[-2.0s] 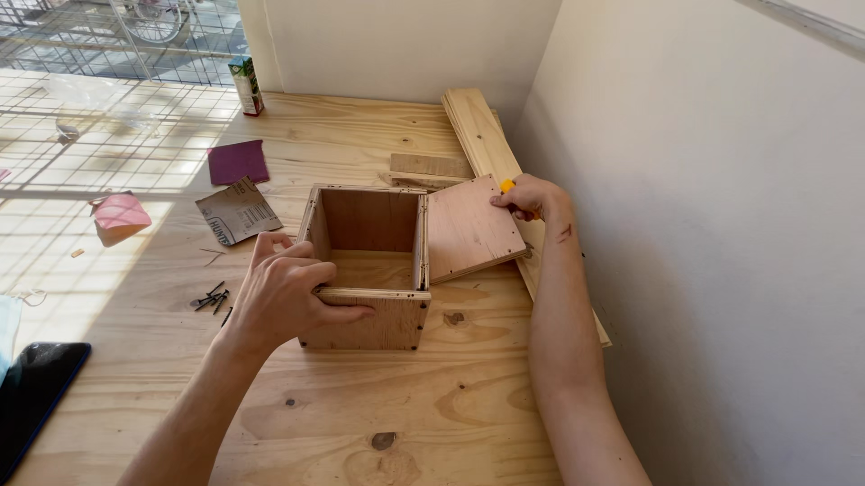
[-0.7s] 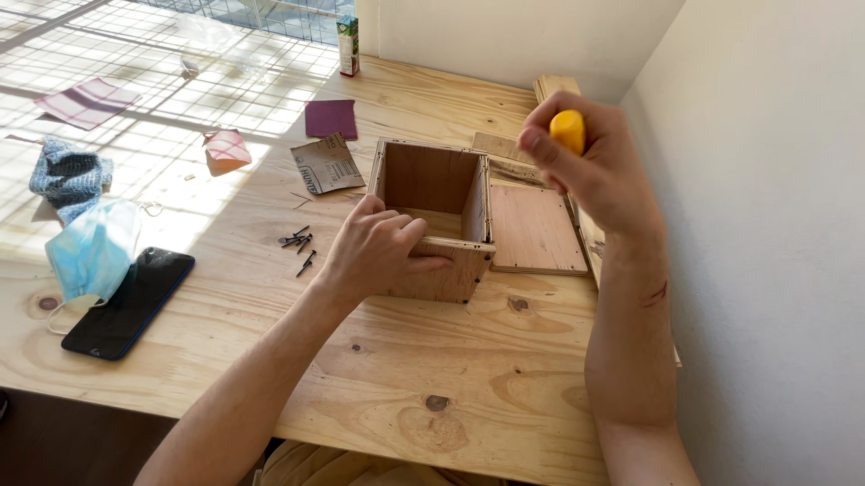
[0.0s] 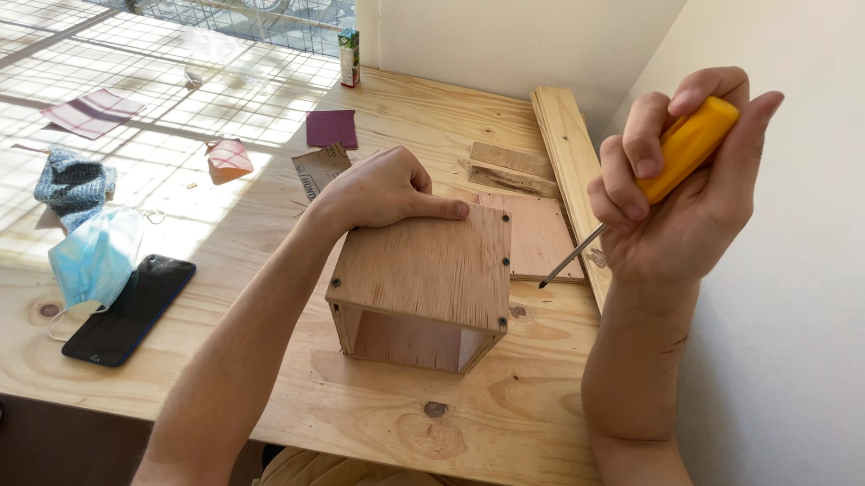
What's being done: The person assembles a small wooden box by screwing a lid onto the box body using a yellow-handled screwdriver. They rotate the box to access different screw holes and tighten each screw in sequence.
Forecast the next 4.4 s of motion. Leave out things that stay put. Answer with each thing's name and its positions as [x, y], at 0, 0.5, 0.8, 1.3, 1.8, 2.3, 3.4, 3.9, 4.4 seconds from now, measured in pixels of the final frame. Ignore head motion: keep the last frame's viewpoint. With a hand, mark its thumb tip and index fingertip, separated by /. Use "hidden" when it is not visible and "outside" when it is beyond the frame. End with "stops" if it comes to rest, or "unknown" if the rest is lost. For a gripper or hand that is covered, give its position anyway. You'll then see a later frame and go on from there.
open plywood box: [422, 281] [429, 272] [425, 271] [421, 261] stops
yellow-handled screwdriver: [662, 170] [623, 178] [605, 179] [605, 174] [597, 178] [598, 175] [591, 175] [599, 170] [555, 187]
small black screw: [501, 323] [505, 293] [505, 293] [498, 284] stops
left hand: [473, 214]/[393, 193] [493, 334]/[496, 227] [461, 296]/[499, 231] [475, 248]/[474, 247] [472, 250]/[477, 248] [479, 249]/[478, 249] [477, 255]/[481, 251] [478, 266]/[482, 253] [474, 273]/[483, 255]
right hand: [773, 102]/[685, 119] [726, 114]/[649, 122] [698, 122]/[628, 123] [701, 119]/[629, 122] [684, 122]/[620, 121] [691, 125]/[628, 119] [668, 112]/[611, 116] [684, 112]/[624, 113] [623, 123]/[576, 115]

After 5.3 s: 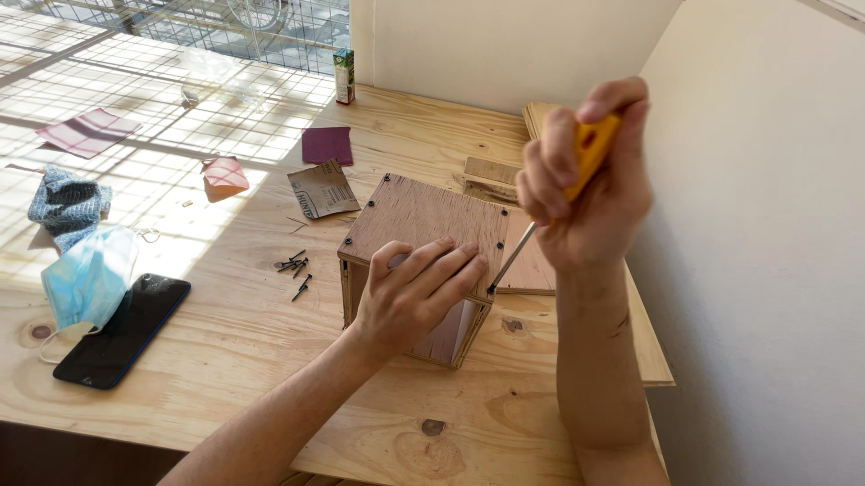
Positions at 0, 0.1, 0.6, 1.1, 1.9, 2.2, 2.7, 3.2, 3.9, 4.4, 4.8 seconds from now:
open plywood box: [422, 269] [421, 269] [421, 267] [422, 268] [422, 268] [425, 270] [428, 262] [428, 252] stops
yellow-handled screwdriver: [574, 175] [546, 193] [582, 203] [566, 208] [559, 194] [594, 202] [583, 194] [569, 185] [563, 171] [562, 182] [586, 206]
small black screw: [491, 290] [489, 291] [487, 289] [495, 289] [495, 288] [494, 291] [490, 286] [489, 274] [487, 272] [484, 274] [481, 276]
left hand: [472, 263]/[482, 262] [472, 263]/[479, 261] [468, 279]/[482, 259] [466, 280]/[483, 261] [462, 278]/[484, 261] [462, 282]/[485, 264] [512, 322]/[483, 257] [506, 313]/[478, 244] stops
right hand: [638, 109]/[590, 123] [595, 134]/[558, 134] [663, 134]/[624, 165] [621, 154]/[575, 166] [608, 128]/[586, 135] [687, 148]/[633, 187] [652, 131]/[609, 149] [644, 132]/[577, 154] [627, 103]/[600, 111] [632, 116]/[588, 113] [672, 172]/[607, 192]

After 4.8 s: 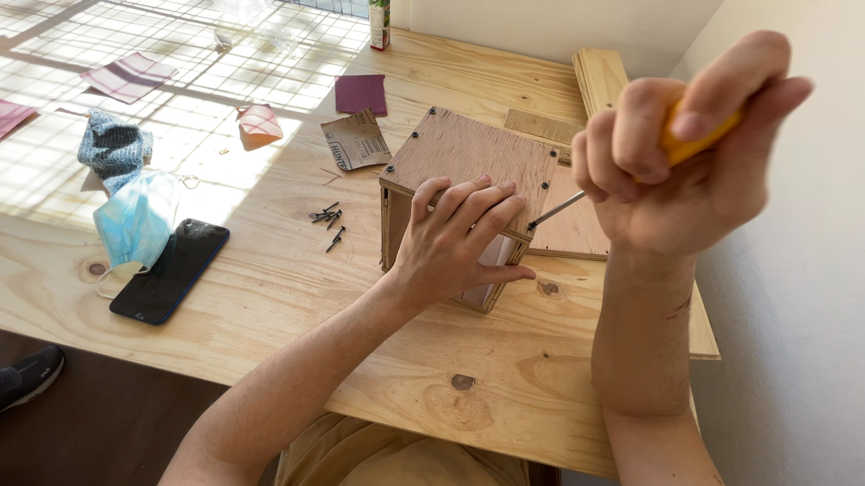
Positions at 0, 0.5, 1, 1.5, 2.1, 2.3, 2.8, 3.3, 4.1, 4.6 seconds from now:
yellow-handled screwdriver: [669, 146] [661, 110] [617, 104] [624, 109] [614, 111] [616, 115] [619, 108] [619, 107] [624, 99] [626, 104]
right hand: [798, 97]/[696, 129] [777, 50]/[701, 76] [700, 32]/[663, 16] [706, 39]/[670, 29] [664, 76]/[676, 26] [631, 91]/[683, 39] [636, 79]/[680, 23] [656, 83]/[679, 19] [634, 79]/[679, 12] [635, 89]/[691, 22]

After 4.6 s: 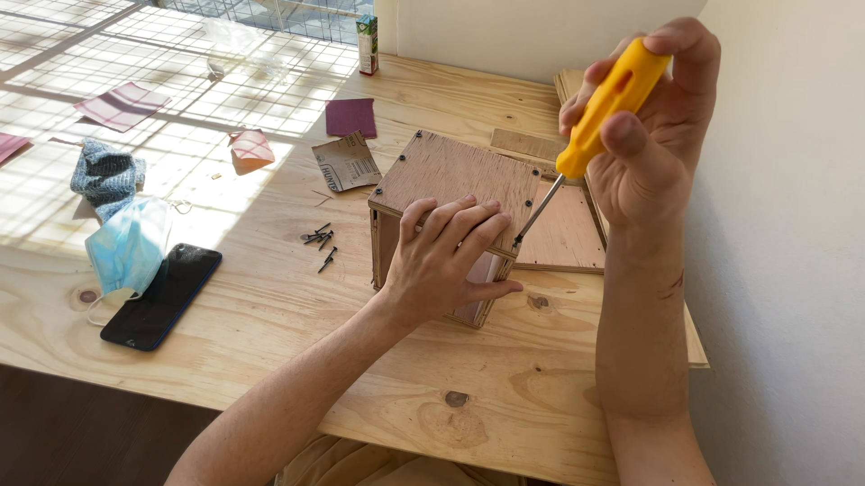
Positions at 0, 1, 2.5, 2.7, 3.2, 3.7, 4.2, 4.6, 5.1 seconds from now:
right hand: [606, 115]/[652, 54] [611, 89]/[650, 35] [632, 107]/[651, 38] [616, 103]/[653, 39] [642, 102]/[663, 32] [626, 108]/[668, 35] [654, 96]/[669, 28] [612, 114]/[666, 36] [651, 95]/[666, 24]

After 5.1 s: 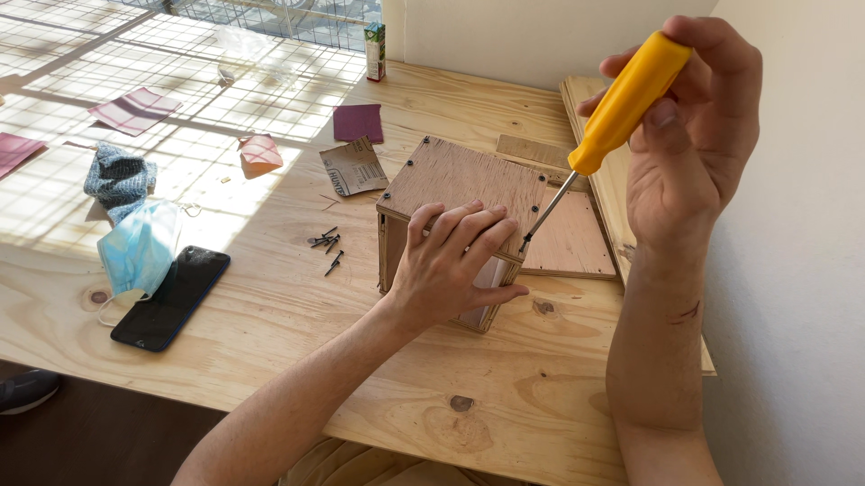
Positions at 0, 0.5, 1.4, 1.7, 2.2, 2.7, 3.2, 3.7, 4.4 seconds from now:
right hand: [658, 101]/[673, 33] [633, 115]/[684, 42] [639, 114]/[689, 37] [619, 132]/[686, 39] [626, 106]/[681, 25] [613, 107]/[684, 14] [642, 110]/[672, 21] [620, 105]/[700, 35] [635, 110]/[688, 26]

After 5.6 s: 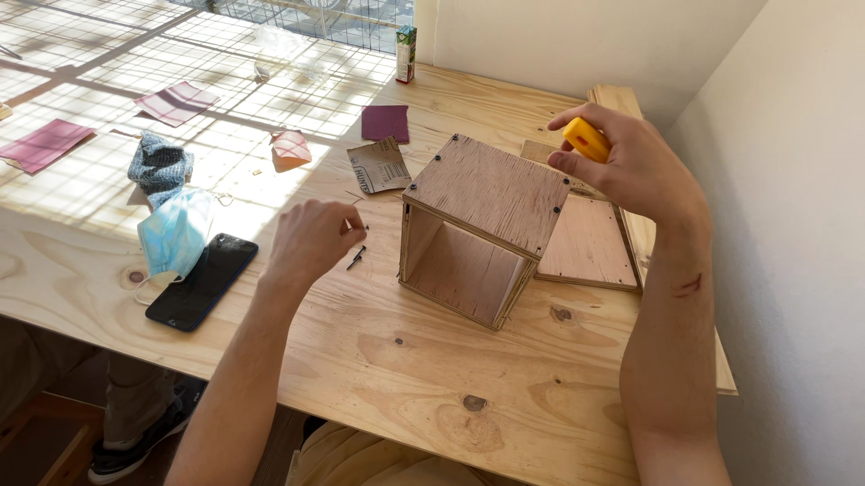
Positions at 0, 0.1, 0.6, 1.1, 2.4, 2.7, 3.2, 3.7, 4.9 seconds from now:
open plywood box: [480, 229] [480, 229] [482, 227] [516, 229] stops
yellow-handled screwdriver: [589, 143] [583, 146] [584, 160] [654, 122] [597, 116] [611, 115] [586, 124] [583, 130] [592, 123]
small black screw: [364, 228] [362, 252] [357, 261] stops
left hand: [362, 234]/[360, 234] [361, 259]/[356, 260] [534, 337]/[477, 216] [501, 247]/[483, 204] [499, 242]/[489, 212] [503, 249]/[486, 212] [494, 248]/[480, 212] [501, 253]/[491, 214] [501, 254]/[491, 213]
right hand: [553, 161]/[555, 129] [548, 169]/[552, 140] [548, 179]/[566, 176] [656, 91]/[644, 46] [636, 71]/[617, 45] [654, 72]/[629, 78] [638, 91]/[627, 47] [590, 115]/[631, 62] [607, 114]/[642, 40]

